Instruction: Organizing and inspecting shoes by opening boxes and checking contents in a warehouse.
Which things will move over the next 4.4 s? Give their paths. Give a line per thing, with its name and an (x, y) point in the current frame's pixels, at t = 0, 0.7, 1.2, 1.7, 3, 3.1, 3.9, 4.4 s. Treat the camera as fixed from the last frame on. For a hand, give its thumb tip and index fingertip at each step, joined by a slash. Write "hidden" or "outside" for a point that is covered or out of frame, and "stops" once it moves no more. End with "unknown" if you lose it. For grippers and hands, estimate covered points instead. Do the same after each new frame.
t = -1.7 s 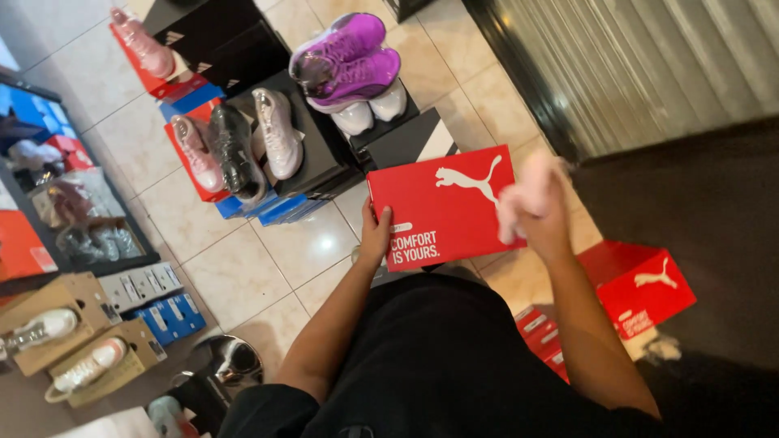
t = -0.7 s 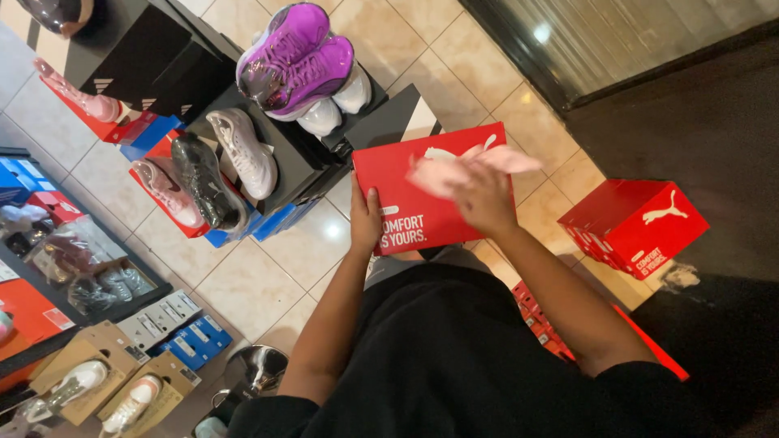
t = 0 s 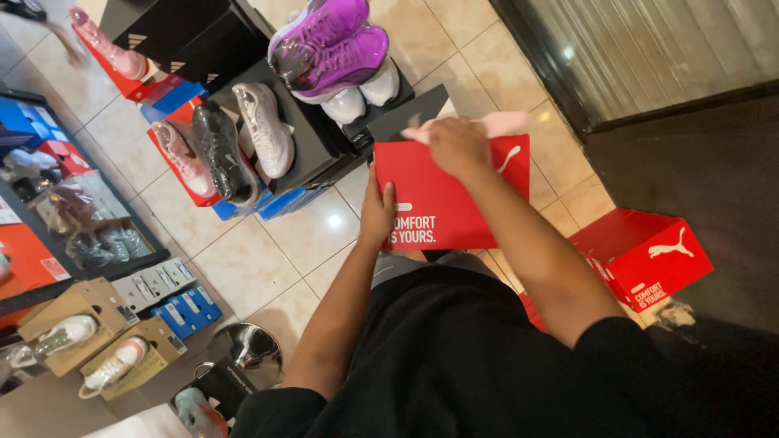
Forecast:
pink cloth: (481, 125) (454, 123) (473, 123) (493, 146) (494, 192) (508, 166) (532, 142) (543, 170)
right hand: (431, 140)/(431, 135) (439, 138)/(439, 136) (471, 143)/(472, 142) (477, 172)/(464, 154) (473, 212)/(459, 199) (502, 184)/(492, 165) (531, 165)/(525, 155) (552, 155)/(545, 151)

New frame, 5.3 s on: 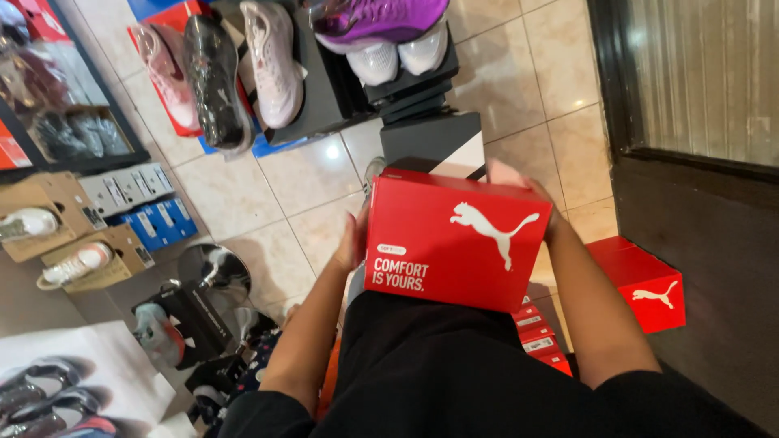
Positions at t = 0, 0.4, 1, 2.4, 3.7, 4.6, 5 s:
red Puma shoebox: (455, 241) (450, 247) (456, 216) (450, 210) (439, 155) (437, 144) (433, 153)
pink cloth: (503, 174) (491, 174) (521, 134) (356, 218) (515, 77) (426, 20) (485, 139)
left hand: (355, 211)/(373, 200) (361, 195)/(382, 195) (365, 186)/(376, 183) (360, 203)/(368, 185) (518, 107)/(535, 73) (447, 45)/(441, 10) (466, 162)/(484, 149)
right hand: (529, 145)/(525, 143) (570, 166)/(565, 162) (555, 134)/(556, 132) (460, 222)/(496, 175) (528, 131)/(553, 105) (518, 136)/(540, 114) (516, 150)/(535, 130)

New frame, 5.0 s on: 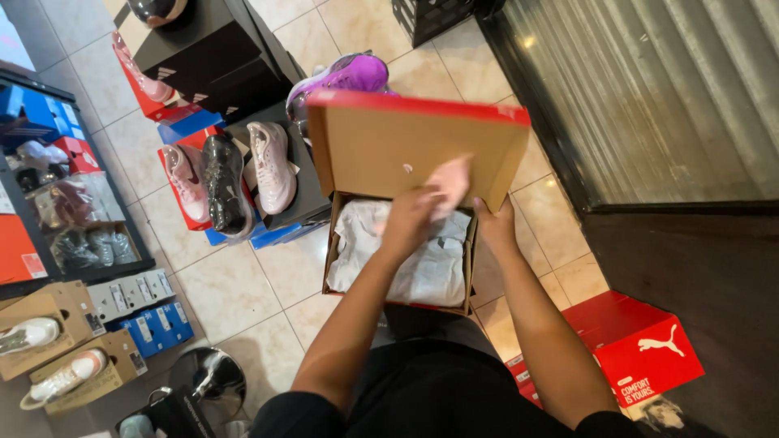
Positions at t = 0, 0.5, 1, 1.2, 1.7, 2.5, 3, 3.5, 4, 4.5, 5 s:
red Puma shoebox: (408, 213) (405, 251) (408, 248) (412, 253) (447, 279) (575, 386) (646, 368) (624, 389) (647, 380) (652, 375) (655, 373)
pink cloth: (444, 191) (290, 308) (315, 298) (319, 304) (345, 340) (458, 360) (571, 409) (583, 350) (601, 352) (606, 351) (617, 349)
left hand: (433, 211)/(445, 198) (302, 276)/(308, 287) (338, 268)/(340, 252) (342, 279)/(342, 259) (381, 317)/(377, 277) (509, 349)/(511, 324) (609, 387)/(601, 361) (621, 356)/(610, 335) (640, 362)/(622, 340) (647, 359)/(622, 337) (658, 359)/(631, 335)
right hand: (476, 201)/(488, 184) (483, 238)/(489, 216) (455, 247)/(470, 228) (462, 256)/(479, 233) (509, 290)/(522, 259) outside (639, 408)/(625, 399) (627, 417)/(616, 414) (652, 412)/(644, 410) (667, 398)/(659, 397) (667, 394)/(656, 395)

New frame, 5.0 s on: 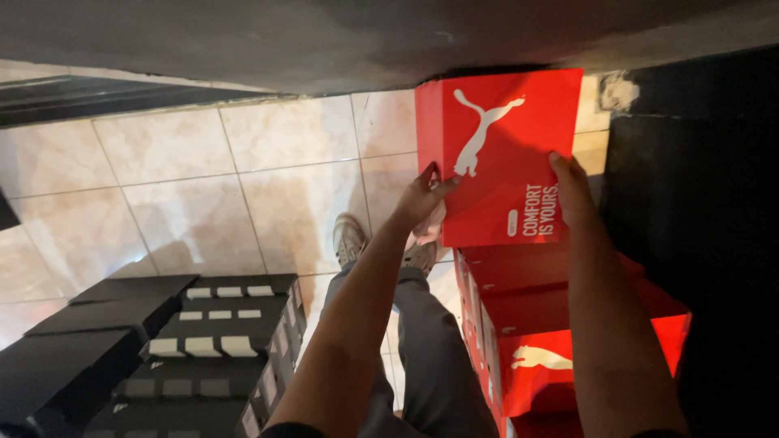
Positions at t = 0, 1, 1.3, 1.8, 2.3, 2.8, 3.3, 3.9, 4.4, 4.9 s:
red Puma shoebox: (510, 158) (508, 157) (485, 139) stops
pink cloth: (430, 223) (426, 223) (408, 229) (338, 367) outside outside outside outside outside outside
left hand: (463, 181)/(437, 167) (464, 181)/(440, 164) (384, 194)/(397, 197) (255, 403)/(304, 402) outside outside outside outside outside outside
right hand: (550, 156)/(550, 161) (549, 152)/(561, 149) (482, 217)/(505, 198) (350, 365)/(374, 320) outside outside outside outside outside outside

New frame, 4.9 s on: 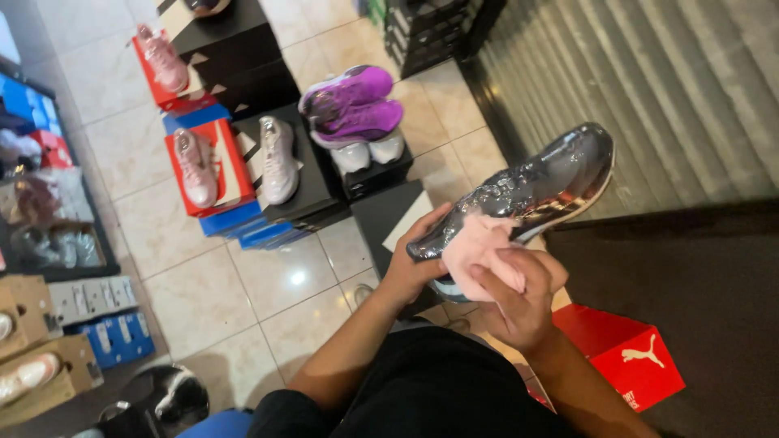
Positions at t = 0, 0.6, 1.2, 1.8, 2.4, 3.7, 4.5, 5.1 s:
pink cloth: (480, 253) outside (560, 294) (722, 265) (746, 309) (682, 257) (714, 311) (646, 287)
black plastic-wrapped sneaker with orange stripe: (517, 204) (679, 322) (623, 359) (638, 311) (614, 262) (702, 334) (626, 277) (606, 252)
left hand: (453, 273)/(447, 210) (641, 381)/(640, 320) (571, 391)/(599, 341) (563, 333)/(561, 274) (563, 316)/(542, 252) (633, 319)/(643, 263) (643, 273)/(614, 185) (650, 270)/(604, 187)
right hand: (479, 281)/(476, 263) outside/(756, 274) (599, 303)/(579, 284) (731, 357)/(709, 258) (689, 322)/(747, 285) outside/(717, 266) (709, 320)/(717, 280) (634, 316)/(644, 291)

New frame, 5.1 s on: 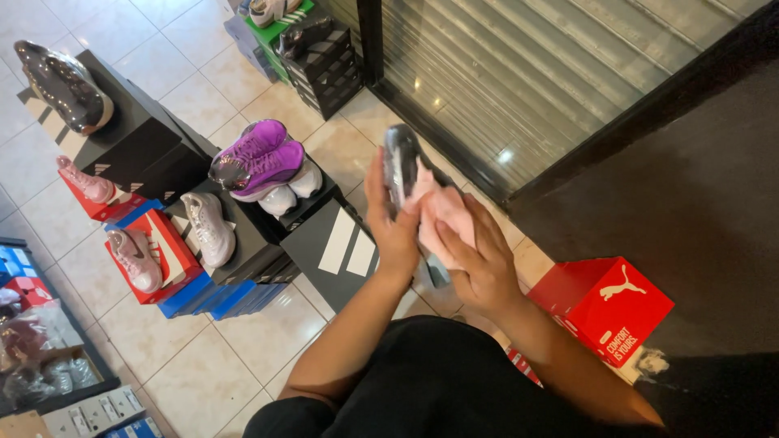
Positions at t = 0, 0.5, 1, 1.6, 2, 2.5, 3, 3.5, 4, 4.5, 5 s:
pink cloth: (442, 217) (482, 181) (514, 259) (539, 247) (521, 192) (461, 215) (529, 255) (563, 129) (559, 241) (500, 210) (484, 325)
black plastic-wrapped sneaker with orange stripe: (411, 201) (450, 220) (455, 222) (477, 232) (458, 264) (480, 221) (467, 198) (504, 231) (515, 219) (496, 192) (530, 201)
left hand: (426, 202)/(385, 149) (429, 223)/(412, 156) (391, 161)/(414, 150) (477, 247)/(468, 179) (447, 240)/(470, 218) (448, 225)/(476, 219) (436, 192)/(468, 196) (493, 260)/(492, 191) (502, 266)/(501, 184) (493, 242)/(467, 169) (470, 214)/(462, 158)
right hand: (447, 244)/(437, 220) (474, 181)/(466, 159) (485, 209)/(465, 190) (527, 234)/(546, 167) (494, 222)/(507, 183) (455, 255)/(461, 217) (517, 274)/(513, 252) (553, 154)/(556, 132) (569, 157)/(549, 130) (488, 251)/(486, 225) (552, 257)/(572, 200)

